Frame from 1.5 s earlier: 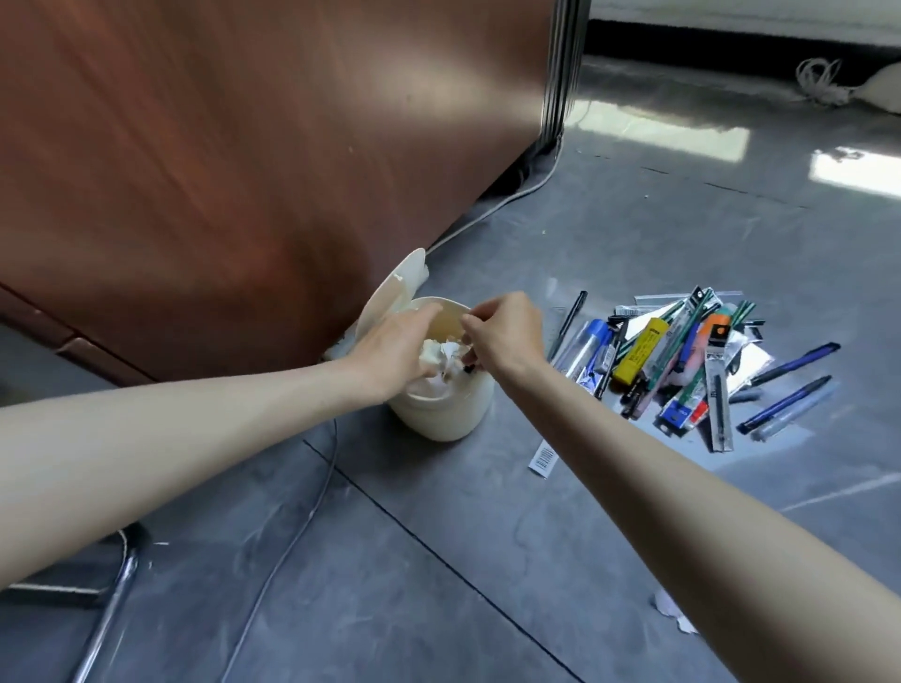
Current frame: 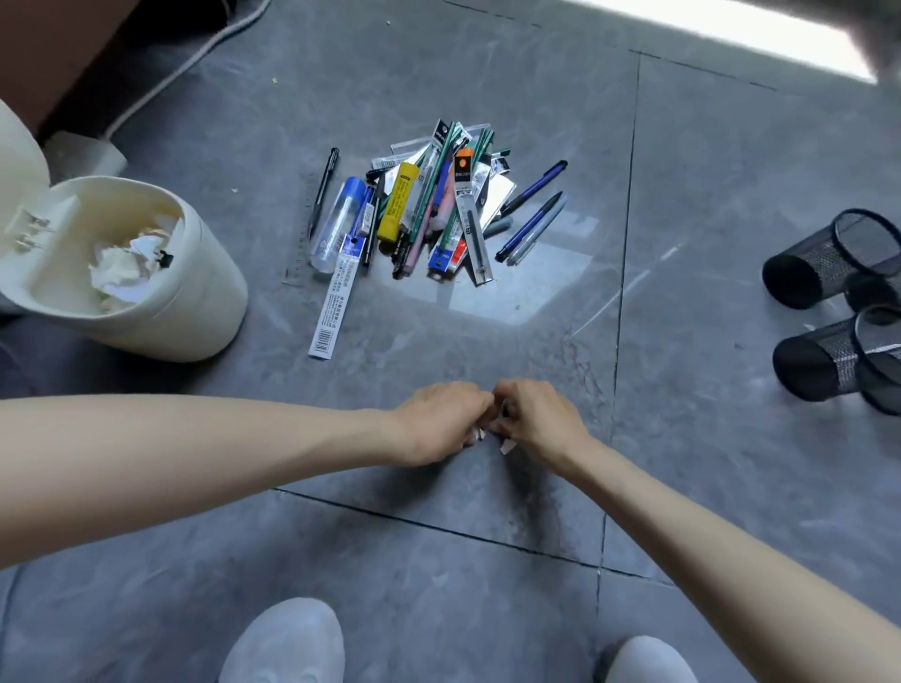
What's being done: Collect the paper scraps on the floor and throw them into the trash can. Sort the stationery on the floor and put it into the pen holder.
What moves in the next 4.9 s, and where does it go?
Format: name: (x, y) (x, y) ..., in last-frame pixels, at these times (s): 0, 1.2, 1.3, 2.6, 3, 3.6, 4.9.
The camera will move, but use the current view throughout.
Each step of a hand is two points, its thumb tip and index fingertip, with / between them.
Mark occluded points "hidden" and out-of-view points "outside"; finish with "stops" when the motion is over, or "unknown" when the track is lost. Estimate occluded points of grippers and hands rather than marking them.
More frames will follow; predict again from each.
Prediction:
white paper scraps: (496, 434) (494, 461) (490, 460) (117, 251) hidden hidden hidden
black mesh pen holder: (836, 358) (836, 358) (836, 358) (836, 358) (836, 358) (862, 350) (551, 326)
left hand: (468, 430)/(477, 422) (427, 406)/(435, 403) (421, 403)/(430, 400) (111, 214)/(135, 223) (329, 184)/(352, 190) (798, 341)/(789, 337) (433, 280)/(455, 254)
right hand: (497, 422)/(494, 413) (511, 451)/(520, 455) (510, 449)/(514, 455) (161, 240)/(124, 243) (356, 174)/(376, 186) (851, 357)/(851, 357) (520, 309)/(552, 317)

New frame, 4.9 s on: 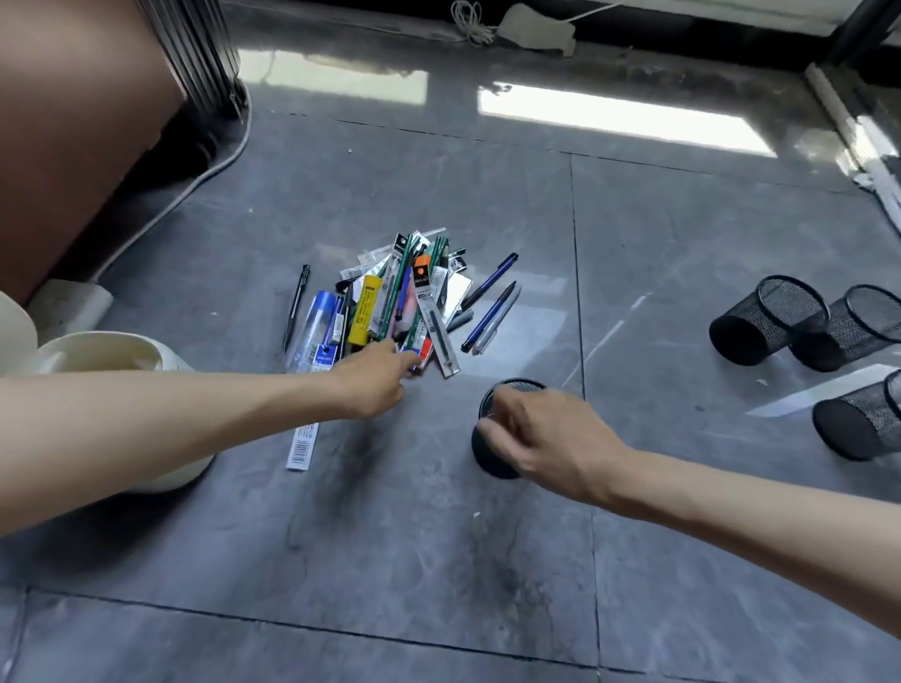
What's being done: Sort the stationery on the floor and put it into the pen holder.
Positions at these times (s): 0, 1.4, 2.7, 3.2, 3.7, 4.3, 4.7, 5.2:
bunch of pen refill packets: (418, 335) (461, 357) (479, 382) (464, 388) (491, 347) (521, 329) (513, 332) (520, 334)
yellow glue stick: (365, 310) (365, 310) (365, 310) (365, 310) (365, 310) (367, 357) (374, 369) (382, 383)
orange highlighter: (419, 285) (419, 285) (419, 285) (419, 285) (419, 285) (455, 327) (463, 344) (463, 344)
pink pen: (384, 344) (384, 344) (384, 344) hidden hidden hidden (409, 397) (420, 407)
left hand: (402, 382)/(421, 353) (432, 361)/(446, 340) (353, 404)/(315, 387) (402, 380)/(410, 387) (430, 311)/(422, 295) (444, 353)/(439, 307) (432, 317)/(428, 320) (412, 321)/(420, 308)
right hand: (476, 416)/(507, 420) (476, 331)/(480, 339) (432, 366)/(433, 380) (400, 360)/(413, 381) (466, 314)/(461, 329) (492, 299)/(493, 311) (481, 321)/(479, 323) (490, 321)/(486, 323)

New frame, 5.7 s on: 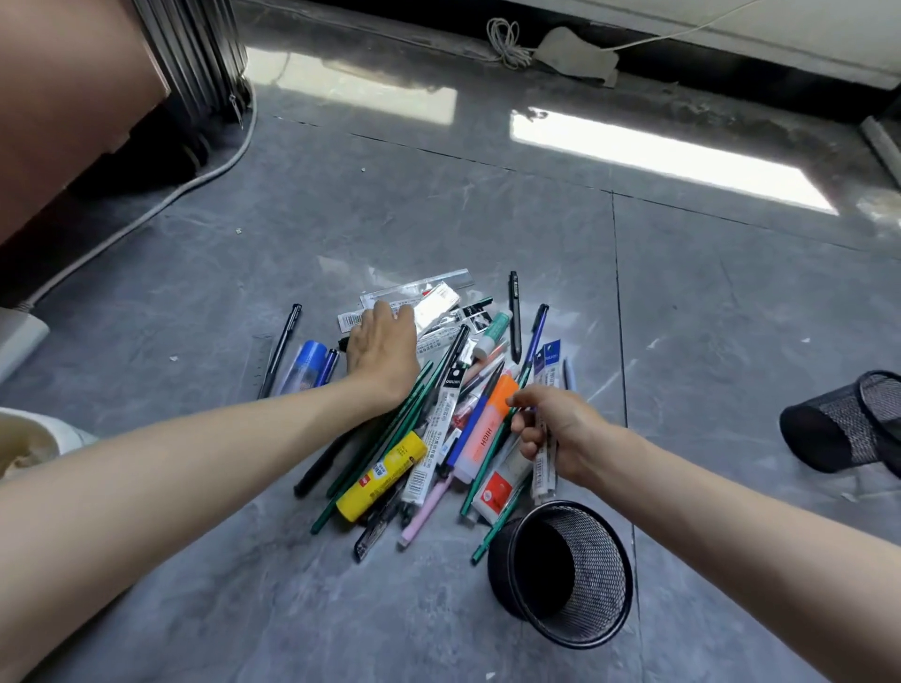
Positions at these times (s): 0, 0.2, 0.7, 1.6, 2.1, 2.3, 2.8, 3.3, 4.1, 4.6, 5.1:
bunch of pen refill packets: (546, 418) (550, 417) (564, 419) (598, 396) (595, 400) (600, 402) (593, 390) (598, 391) (593, 420) (598, 421) (596, 413)
yellow glue stick: (381, 476) (381, 476) (381, 476) (381, 476) (381, 476) (381, 476) (381, 476) (381, 476) (304, 496) (340, 518) (298, 515)
ruler in silver sleeve with red label: (420, 318) (420, 309) (413, 313) (400, 330) (400, 330) (400, 330) (433, 356) (394, 331) stops
left hand: (399, 342)/(405, 319) (429, 339)/(428, 328) (426, 347)/(426, 344) (543, 354)/(519, 328) (360, 310)/(366, 303) (348, 315)/(353, 312) (422, 326)/(416, 318) (473, 430)/(486, 407) (395, 436)/(365, 409) (394, 443)/(381, 448) (562, 402)/(561, 393)
right hand: (511, 402)/(509, 407) (517, 400)/(513, 405) (531, 404)/(523, 411) (567, 344)/(553, 373) (564, 362)/(555, 382) (549, 373)/(568, 387) (546, 339)/(535, 367) (554, 368)/(561, 383) (537, 401)/(553, 416) (537, 398)/(554, 421) (556, 376)/(551, 395)

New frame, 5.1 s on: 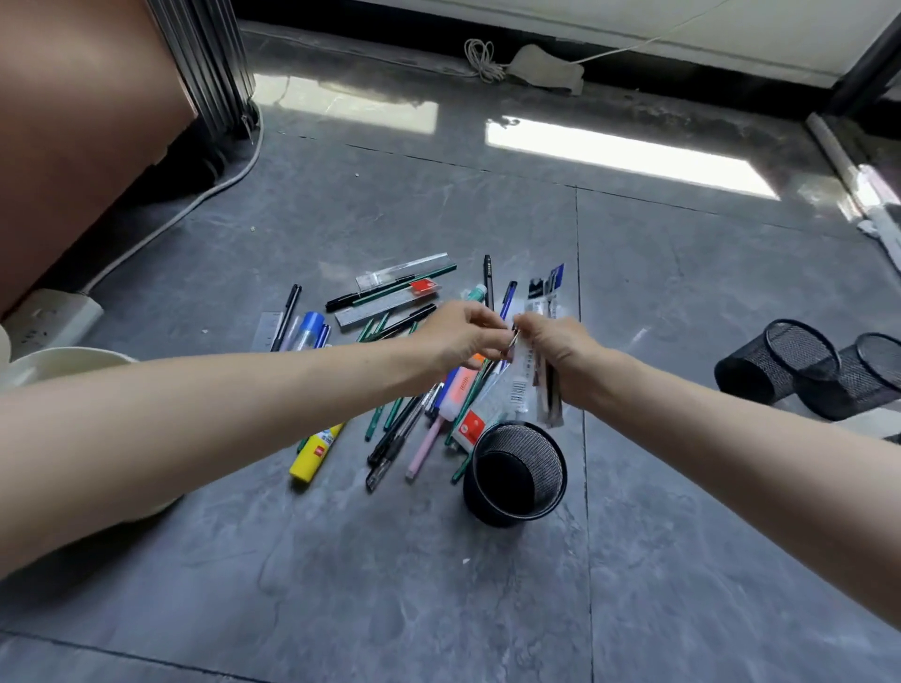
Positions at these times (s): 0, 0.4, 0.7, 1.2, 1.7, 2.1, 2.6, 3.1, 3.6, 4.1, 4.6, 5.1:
black mesh pen holder: (515, 473) (515, 473) (515, 473) (515, 473) (515, 473) (515, 473) (512, 483) (517, 482) (629, 408) (647, 362) (648, 355) (648, 355)
black mesh pen holder: (776, 362) (776, 362) (776, 362) (776, 362) (776, 362) (776, 362) (776, 362) (776, 362) (776, 362) (786, 357) (748, 426) (607, 493)
bunch of pen refill packets: (541, 349) (583, 374) (567, 378) (561, 385) (582, 325) (534, 362) (524, 446) (529, 444) (638, 365) (652, 320) (660, 314) (660, 314)
orange highlighter: (459, 389) (458, 350) (438, 358) (440, 390) (475, 404) stops
left hand: (512, 339)/(510, 332) (458, 373)/(463, 347) (447, 351)/(425, 342) (437, 382)/(438, 367) (537, 347)/(525, 344) (536, 431)/(547, 412) (514, 446)/(512, 426) (484, 450)/(498, 445) (600, 381)/(610, 383) (621, 339)/(623, 338) (601, 326)/(602, 349) (508, 426)/(505, 432)
right hand: (510, 322)/(506, 337) (535, 369)/(551, 375) (530, 377)/(532, 381) (529, 378)/(528, 382) (552, 298)/(542, 312) (489, 353)/(484, 369) (506, 445)/(539, 380) (558, 467)/(553, 458) (692, 396)/(691, 424) (729, 383)/(732, 376) (762, 423)/(746, 418) (590, 502)/(566, 492)

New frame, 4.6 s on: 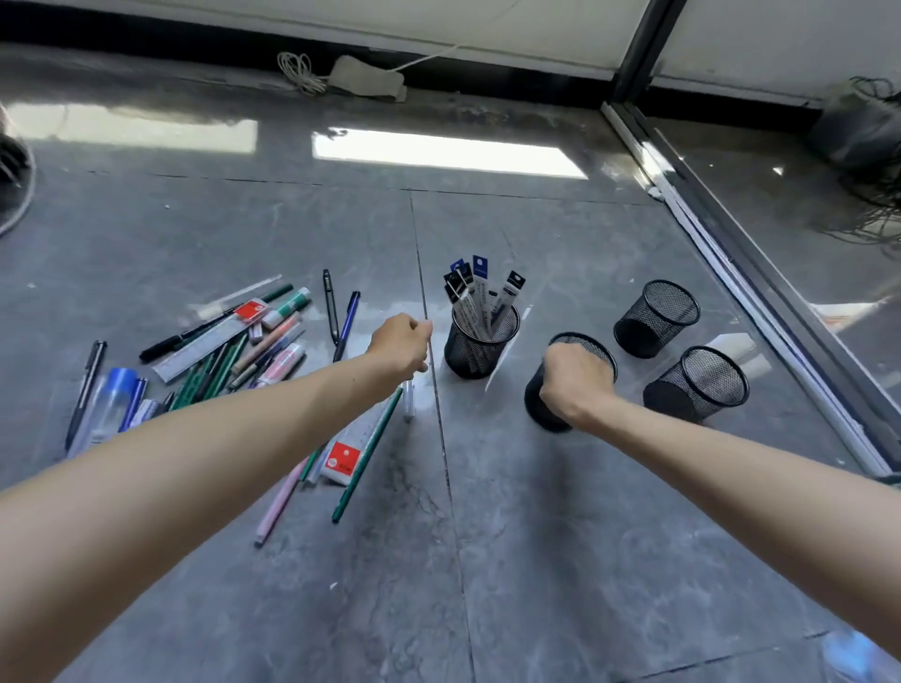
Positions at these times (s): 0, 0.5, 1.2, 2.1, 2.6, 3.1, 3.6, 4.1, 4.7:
black mesh pen holder: (569, 382) (450, 482) (428, 515) stops
bunch of green pencils: (367, 453) (367, 453) (382, 398) (426, 398) (405, 386) (361, 394) (318, 413) (345, 451) (379, 446)
left hand: (422, 321)/(426, 343) (349, 439)/(349, 445) (380, 444)/(364, 449) (340, 428)/(321, 425) (366, 401)/(366, 410) (293, 415)/(289, 414) (319, 425)/(320, 428) (263, 439)/(278, 445) (198, 440)/(213, 420)
right hand: (570, 377)/(561, 375) (430, 492)/(410, 488) (389, 385)/(406, 399) (388, 378)/(374, 390) (366, 327)/(355, 370) (325, 378)/(300, 383) (325, 337)/(242, 402) (299, 386)/(265, 489) (297, 410)/(291, 448)

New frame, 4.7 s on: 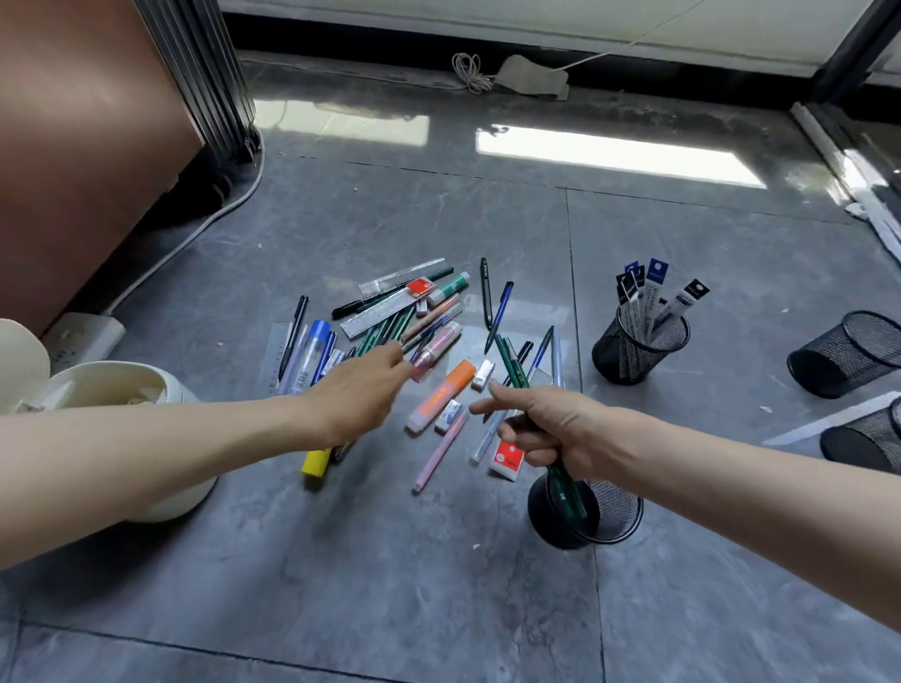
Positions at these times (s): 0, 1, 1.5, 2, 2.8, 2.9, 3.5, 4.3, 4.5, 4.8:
bunch of green pencils: (539, 428) (512, 437) (529, 428) (545, 416) (510, 441) (518, 443) (514, 452) (528, 418) (542, 408) (548, 424)
left hand: (386, 390)/(399, 375) (388, 385)/(371, 385) (411, 374)/(397, 381) (518, 417)/(515, 421) (454, 383)/(456, 395) (397, 367)/(396, 378) (351, 389)/(338, 370) (451, 379)/(452, 387) (508, 426)/(502, 437) (494, 404)/(503, 427)
right hand: (484, 379)/(470, 412) (462, 411)/(453, 431) (476, 375)/(468, 408) (526, 363)/(503, 388) (484, 409)/(478, 413) (469, 414)/(474, 426) (455, 424)/(462, 441) (487, 347)/(482, 387) (499, 350)/(510, 380) (523, 377)/(513, 400)

